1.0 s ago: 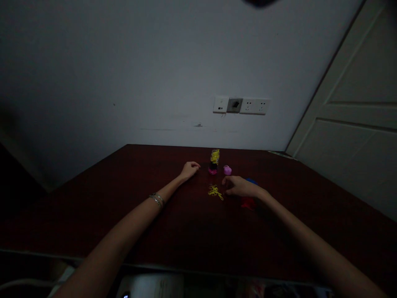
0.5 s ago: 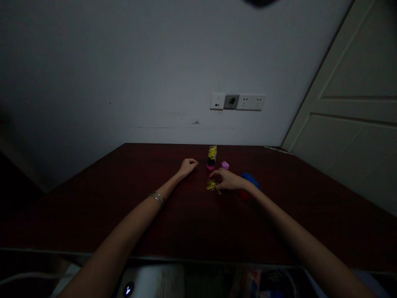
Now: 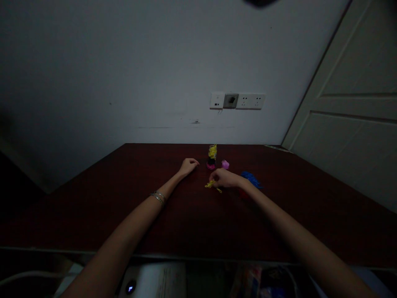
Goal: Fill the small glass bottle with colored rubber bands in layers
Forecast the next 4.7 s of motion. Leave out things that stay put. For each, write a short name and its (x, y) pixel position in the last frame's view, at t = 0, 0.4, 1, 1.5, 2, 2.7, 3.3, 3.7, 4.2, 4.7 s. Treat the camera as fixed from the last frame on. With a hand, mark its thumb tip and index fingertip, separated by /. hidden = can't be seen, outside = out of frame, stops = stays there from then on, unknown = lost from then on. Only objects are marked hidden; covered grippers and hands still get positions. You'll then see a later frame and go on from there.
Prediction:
bunch of yellow rubber bands: (213, 184) (211, 181) (214, 144) (212, 145) (213, 149) stops
left hand: (196, 165)/(199, 165) (196, 165)/(200, 165) (196, 165)/(199, 166) (196, 165)/(200, 166) (196, 165)/(200, 166) (199, 165)/(201, 161) (203, 166)/(204, 166) (205, 168)/(205, 169) (205, 185)/(208, 187) (205, 185)/(206, 188)
right hand: (215, 186)/(211, 186) (215, 182)/(213, 183) (214, 145)/(213, 144) (213, 146)/(212, 144) (208, 140)/(216, 149) (217, 138)/(219, 144) (217, 188)/(215, 186) (223, 191)/(221, 193) stops

